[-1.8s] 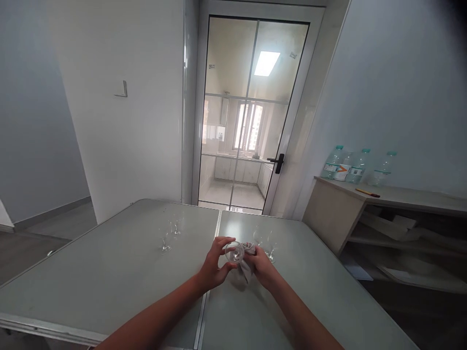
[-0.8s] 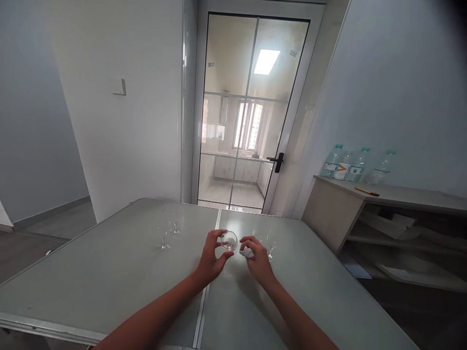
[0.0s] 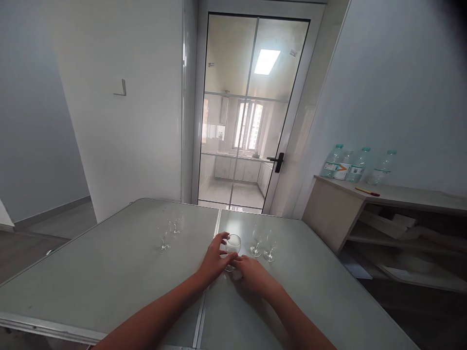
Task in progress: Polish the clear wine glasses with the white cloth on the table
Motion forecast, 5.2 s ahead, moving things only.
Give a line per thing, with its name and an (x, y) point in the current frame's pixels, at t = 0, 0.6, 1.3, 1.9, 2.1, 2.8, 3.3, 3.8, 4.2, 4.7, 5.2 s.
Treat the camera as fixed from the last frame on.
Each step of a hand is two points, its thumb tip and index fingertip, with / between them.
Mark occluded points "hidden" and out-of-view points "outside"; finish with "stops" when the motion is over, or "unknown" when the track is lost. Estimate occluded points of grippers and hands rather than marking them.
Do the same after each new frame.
white cloth: (236, 272) (242, 264) (248, 262) (250, 260) (252, 260) (255, 261) (256, 264) (249, 265) (248, 265) (239, 261) (241, 254)
clear wine glass: (233, 249) (245, 247) (251, 243) (257, 241) (258, 240) (260, 238) stops
clear wine glass: (174, 224) (174, 224) (174, 224) (174, 224) (174, 224) (174, 224) (174, 224) (174, 224) (179, 221) (201, 227) (233, 245)
left hand: (235, 254)/(231, 236) (231, 246)/(228, 244) (232, 247)/(230, 247) (232, 247)/(230, 248) (232, 247)/(231, 248) (232, 248)/(231, 249) (228, 241)/(227, 239) (198, 226)/(184, 212) (189, 224)/(181, 214) (205, 228)/(203, 228) (231, 253)/(232, 244)
right hand: (239, 277)/(227, 265) (250, 268)/(240, 252) (255, 266)/(245, 250) (258, 267)/(250, 251) (260, 266)/(251, 251) (263, 266)/(255, 252) (261, 267)/(255, 264) (256, 272)/(250, 271) (256, 272)/(249, 271) (249, 269)/(238, 253) (240, 258)/(240, 256)

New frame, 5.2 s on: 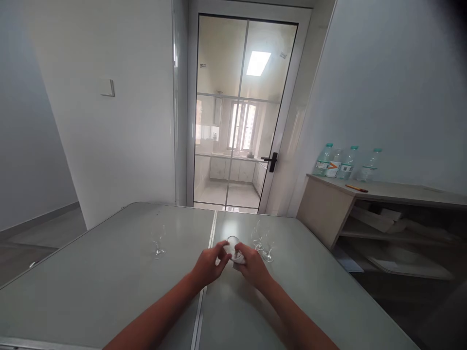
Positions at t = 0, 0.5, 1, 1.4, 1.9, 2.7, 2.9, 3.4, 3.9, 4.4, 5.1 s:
white cloth: (237, 256) (245, 254) (244, 247) (240, 250) (241, 262) (241, 260) (241, 257) (236, 258) (242, 262) (239, 256) (240, 263)
clear wine glass: (229, 247) (227, 241) (224, 243) (227, 249) (230, 262) (234, 267) (233, 260) (233, 259) (234, 267) (233, 256) (233, 267)
left hand: (227, 256)/(228, 246) (225, 248)/(225, 241) (219, 250)/(219, 237) (223, 258)/(224, 243) (231, 262)/(235, 255) (236, 257)/(236, 271) (236, 261)/(237, 260) (235, 267)/(234, 252) (232, 256)/(230, 273) (233, 267)/(232, 248) (233, 257)/(232, 273)
right hand: (237, 260)/(236, 258) (244, 247)/(237, 234) (255, 237)/(250, 229) (245, 266)/(238, 233) (238, 272)/(228, 247) (241, 256)/(233, 250) (244, 245)/(238, 248) (240, 245)/(233, 244) (237, 267)/(234, 262) (241, 245)/(237, 246) (240, 258)/(236, 261)

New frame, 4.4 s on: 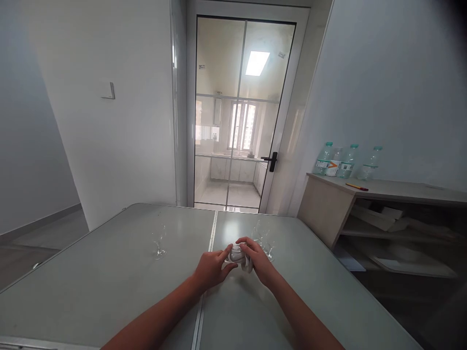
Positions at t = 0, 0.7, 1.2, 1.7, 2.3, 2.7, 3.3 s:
clear wine glass: (233, 256) (234, 266) (229, 256) (231, 260) (231, 262) (230, 254) (231, 260)
left hand: (234, 266)/(233, 247) (233, 256)/(233, 272) (235, 261)/(234, 249) (232, 255)/(233, 265) (229, 250)/(232, 265) (232, 259)/(232, 247) (231, 250)/(230, 265)
right hand: (242, 244)/(237, 246) (240, 257)/(236, 260) (238, 262)/(234, 244) (241, 265)/(232, 249) (236, 263)/(235, 250) (240, 251)/(235, 245) (239, 257)/(236, 247)

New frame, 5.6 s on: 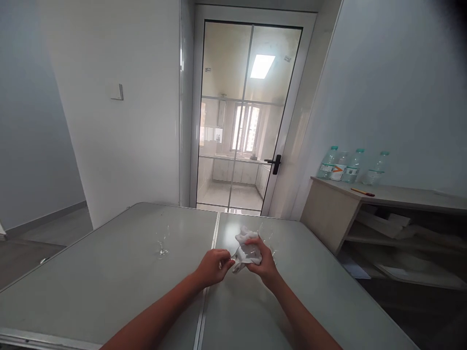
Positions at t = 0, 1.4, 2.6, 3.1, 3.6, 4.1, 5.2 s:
white cloth: (247, 250) (245, 270) (247, 268) (248, 266) (248, 254) (243, 268) (238, 270)
clear wine glass: (240, 258) (241, 262) (243, 261) (242, 262) (240, 253) (240, 259) (235, 244)
left hand: (236, 261)/(226, 270) (236, 266)/(226, 277) (235, 265)/(223, 273) (230, 265)/(225, 272) (232, 257)/(223, 268) (234, 261)/(225, 272) (229, 247)/(228, 261)
right hand: (247, 263)/(246, 244) (245, 260)/(243, 249) (246, 253)/(247, 248) (249, 248)/(242, 250) (258, 247)/(252, 244) (246, 250)/(240, 245) (248, 246)/(253, 254)

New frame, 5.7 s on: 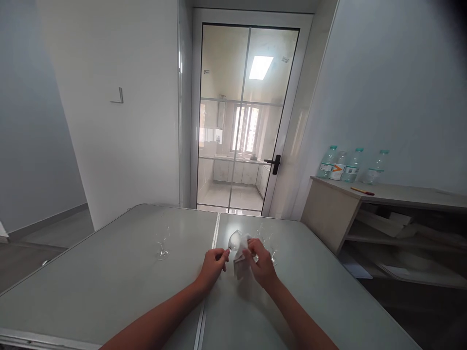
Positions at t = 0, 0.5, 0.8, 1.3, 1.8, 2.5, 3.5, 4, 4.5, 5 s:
white cloth: (242, 261) (242, 262) (256, 279) (243, 267) (232, 270) (233, 259) (234, 261) (235, 260) (238, 270) (234, 265)
clear wine glass: (234, 245) (237, 262) (243, 271) (240, 252) (232, 245) stops
left hand: (230, 250)/(228, 264) (235, 268)/(229, 277) (238, 277)/(231, 283) (239, 259)/(240, 272) (240, 265)/(239, 268) (233, 254)/(233, 253) (232, 252)/(231, 241) (228, 251)/(229, 239) (230, 256)/(234, 242) (230, 256)/(232, 240)
right hand: (246, 250)/(251, 258) (240, 254)/(242, 261) (242, 258)/(246, 269) (248, 243)/(241, 248) (233, 256)/(232, 246) (234, 256)/(231, 244) (231, 260)/(231, 265) (235, 254)/(231, 261) (242, 249)/(232, 256) (234, 258)/(231, 265)

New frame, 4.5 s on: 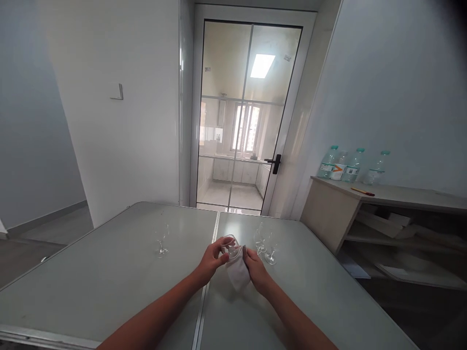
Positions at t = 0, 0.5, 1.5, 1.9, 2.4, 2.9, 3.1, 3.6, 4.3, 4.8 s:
white cloth: (237, 269) (233, 264) (244, 270) (247, 272) (245, 277) (242, 276) (245, 274) (242, 278) (236, 285) (237, 285)
clear wine glass: (230, 248) (230, 247) (232, 256) (236, 261) (236, 261) (236, 260) (237, 261) (231, 252) (225, 247) (227, 250)
left hand: (229, 255)/(233, 241) (229, 255)/(231, 240) (235, 268)/(233, 243) (237, 270)/(239, 249) (236, 269)/(240, 249) (236, 268)/(238, 247) (237, 269)/(239, 248) (233, 260)/(232, 241) (231, 251)/(225, 238) (232, 252)/(226, 237)
right hand: (241, 248)/(231, 255) (233, 257)/(230, 264) (241, 248)/(234, 249) (239, 252)/(236, 250) (237, 256)/(235, 250) (238, 255)/(235, 249) (240, 253)/(240, 251) (243, 254)/(238, 252) (240, 278)/(221, 261) (235, 276)/(220, 260)

